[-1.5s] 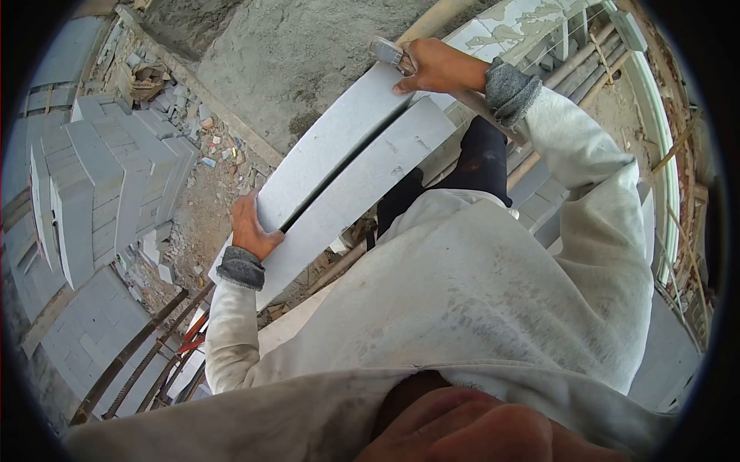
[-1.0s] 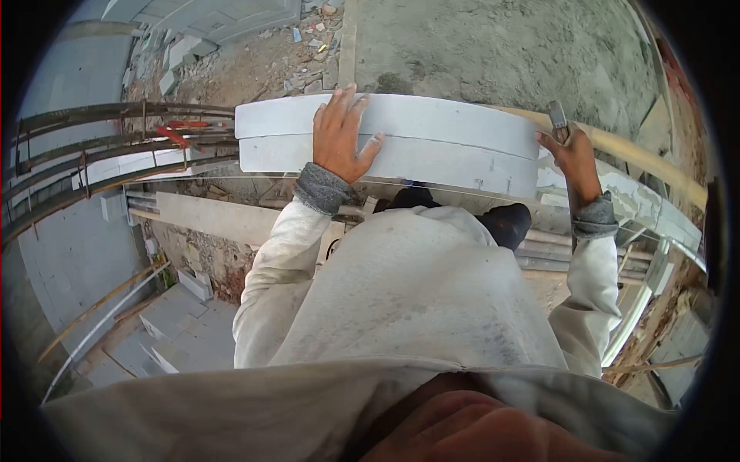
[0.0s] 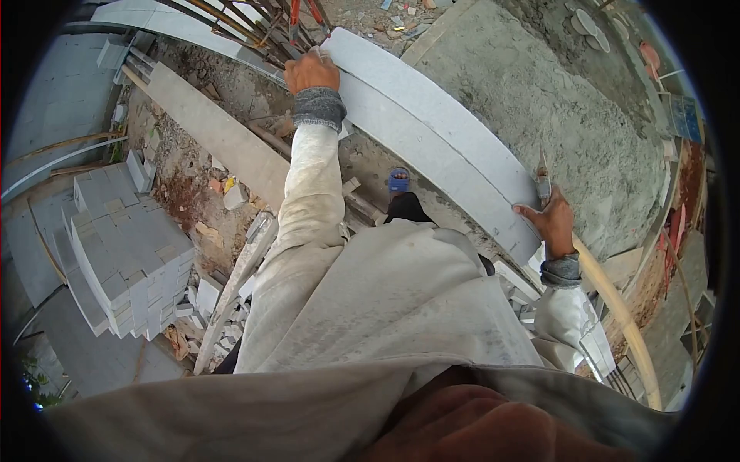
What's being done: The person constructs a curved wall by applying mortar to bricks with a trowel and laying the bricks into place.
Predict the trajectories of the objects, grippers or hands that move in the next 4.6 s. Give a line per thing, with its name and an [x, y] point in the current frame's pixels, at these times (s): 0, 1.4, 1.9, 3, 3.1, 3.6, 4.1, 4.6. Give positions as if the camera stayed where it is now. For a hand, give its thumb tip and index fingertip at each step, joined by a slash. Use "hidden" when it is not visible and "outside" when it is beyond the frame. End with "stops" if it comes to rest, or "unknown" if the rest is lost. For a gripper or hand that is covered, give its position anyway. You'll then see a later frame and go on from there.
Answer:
long white concrete block: [445, 112] [462, 124] stops
hatchet with wooden handle: [546, 194] [404, 114] [404, 113] [429, 131] [427, 134] [483, 171] [526, 215] [534, 237]
left hand: [327, 55]/[316, 54] [328, 54]/[315, 49] [328, 54]/[316, 47] [329, 55]/[320, 43] [329, 55]/[319, 43] [346, 61]/[336, 45] [426, 119]/[428, 105] [428, 121]/[430, 107]
right hand: [519, 209]/[546, 198] [414, 142]/[414, 98] [405, 144]/[408, 96] [430, 164]/[435, 126] [433, 166]/[437, 129] [487, 203]/[497, 160] [520, 247]/[536, 218] [523, 275]/[537, 253]

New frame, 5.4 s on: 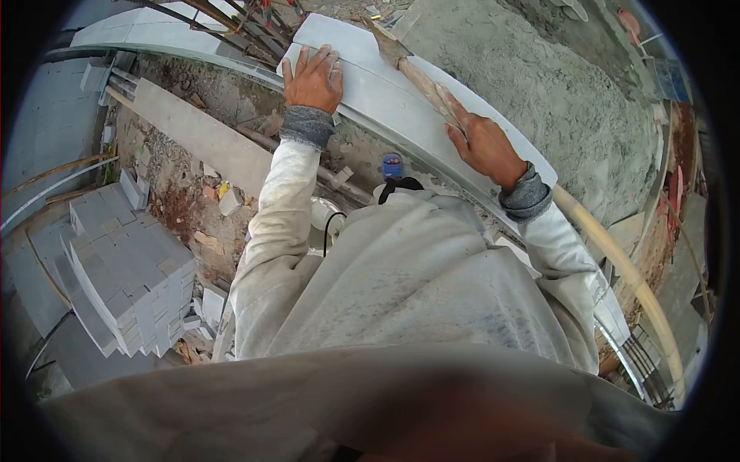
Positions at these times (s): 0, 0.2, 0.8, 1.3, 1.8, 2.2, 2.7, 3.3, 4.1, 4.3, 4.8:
hatchet with wooden handle: [425, 88] [416, 73] [402, 79] [415, 83] [453, 121] [447, 134] [449, 133] [493, 128] [598, 209] [593, 211] [537, 196]
left hand: [337, 68]/[334, 53] [336, 67]/[335, 53] [335, 70]/[333, 55] [333, 69]/[331, 53] [339, 61]/[338, 47] [337, 60]/[336, 48] [337, 60]/[337, 46] [339, 34]/[308, 22] [309, 22]/[288, 32] [313, 19]/[289, 30] [302, 22]/[282, 28]
right hand: [451, 131]/[450, 91] [431, 120]/[432, 74] [422, 118]/[419, 81] [436, 123]/[438, 88] [485, 162]/[479, 124] [478, 168]/[473, 134] [479, 165]/[475, 127] [519, 176]/[527, 160] [589, 227]/[585, 230] [584, 231]/[582, 230] [527, 232]/[534, 227]

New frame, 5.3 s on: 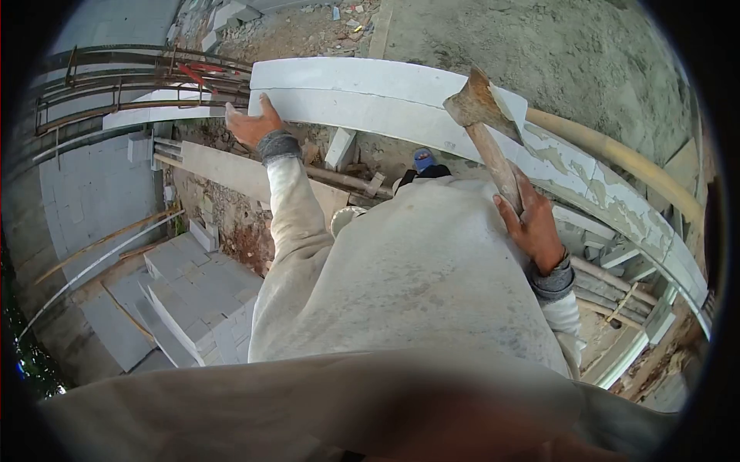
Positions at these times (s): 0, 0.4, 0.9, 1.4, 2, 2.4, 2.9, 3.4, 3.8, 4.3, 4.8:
hatchet with wooden handle: [491, 150] [401, 130] [423, 170] [390, 165] [399, 169] [509, 231] [548, 222] [522, 202] [541, 229] [541, 214] [546, 222]
left hand: [266, 95]/[236, 108] [301, 107]/[287, 118] [309, 108]/[298, 117] [308, 107]/[298, 121] [309, 106]/[300, 117] [346, 114]/[318, 115] [348, 114]/[315, 111] [348, 113]/[314, 112] [349, 114]/[312, 114] [349, 111]/[329, 110] [346, 112]/[317, 111]
right hand: [498, 199]/[509, 164] [432, 164]/[420, 123] [470, 210]/[451, 173] [434, 192]/[412, 172] [442, 204]/[429, 177] [532, 271]/[533, 244] [535, 237]/[536, 226] [516, 225]/[517, 205] [539, 237]/[535, 230] [526, 220]/[530, 202] [546, 229]/[540, 224]

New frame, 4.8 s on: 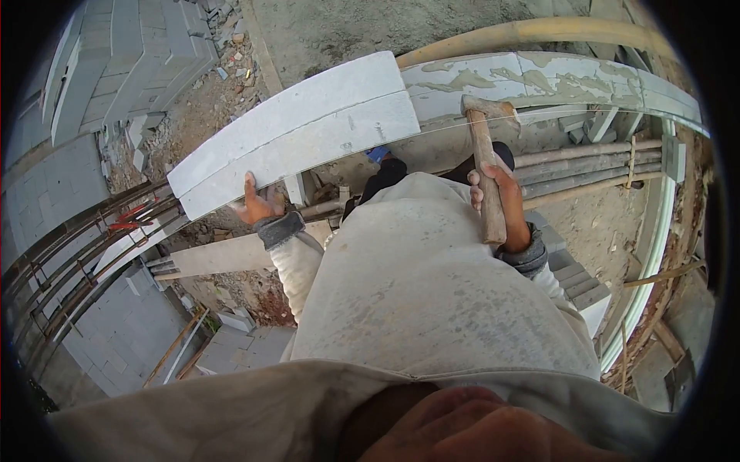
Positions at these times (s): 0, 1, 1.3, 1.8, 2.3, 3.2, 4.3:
hatchet with wooden handle: [484, 156] [308, 158] [316, 157] [545, 153] [648, 196] [637, 228] [577, 272]
left hand: [251, 176]/[233, 187] [249, 177]/[232, 202] [249, 177]/[233, 202] [236, 176]/[228, 180] [405, 167]/[367, 164] [453, 173]/[418, 164] [548, 317]/[539, 308]
right hand: [488, 164]/[482, 161] [363, 188]/[329, 162] [374, 190]/[343, 160] [565, 210]/[565, 172] [653, 238]/[653, 199] [641, 258]/[642, 236] [593, 280]/[590, 266]

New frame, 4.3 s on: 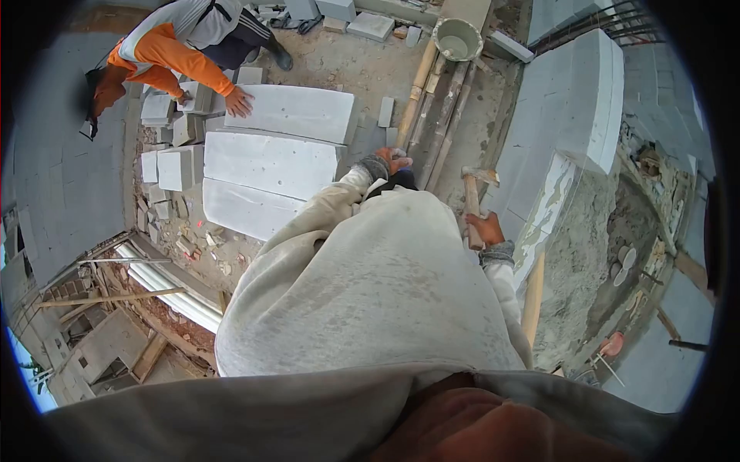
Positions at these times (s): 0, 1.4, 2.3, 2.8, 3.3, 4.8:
hatchet with wooden handle: [473, 202] [328, 108] [336, 110] stops
mortar bucket: [457, 40] [465, 46] [461, 63] [460, 65] [451, 78] [523, 154]
mortar trowel: hidden hidden hidden hidden [460, 77] [547, 195]
left hand: [410, 162]/[404, 157] [331, 105]/[328, 110] [452, 68]/[447, 71] [446, 54]/[447, 50] [430, 77]/[434, 71] [509, 164]/[525, 153]
right hand: [465, 216]/[467, 217] [444, 48]/[454, 58] [471, 41]/[474, 41] [478, 39]/[477, 38] [472, 82]/[470, 78] [548, 221]/[549, 214]

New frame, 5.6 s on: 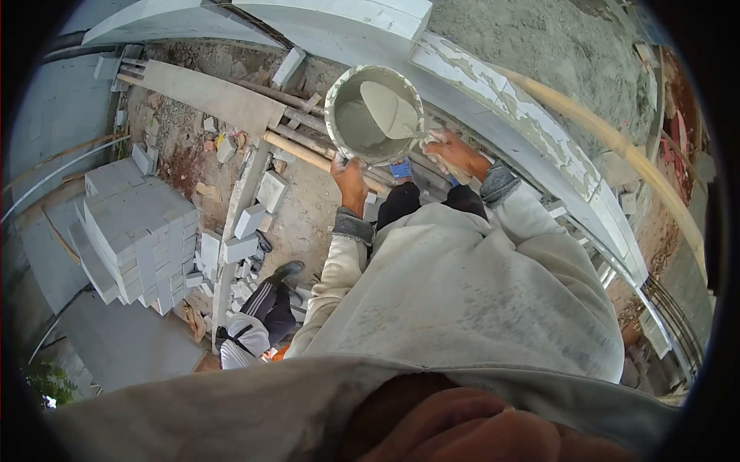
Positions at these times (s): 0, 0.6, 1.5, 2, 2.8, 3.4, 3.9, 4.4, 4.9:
mortar bucket: [373, 113] [336, 164] [413, 136] [445, 121] [353, 149] [333, 152] [338, 155] [340, 167] [342, 159]
mortar trowel: [399, 118] [393, 69] [438, 134] [460, 133] [442, 24] [439, 7] [437, 71] [422, 69] [423, 55]
left hand: [359, 159]/[353, 146] [327, 206]/[319, 192] [399, 183]/[396, 166] [423, 168]/[419, 151] [347, 194]/[342, 184] [328, 195]/[321, 186] [324, 197]/[319, 188] [325, 210]/[320, 200] [328, 202]/[323, 191]
right hand: [427, 149]/[425, 143] [385, 66]/[398, 68] [458, 151]/[456, 143] [499, 150]/[496, 134] [459, 14]/[453, 7] [476, 4]/outside [442, 88]/[441, 95] [425, 85]/[426, 86] [424, 66]/[427, 69]

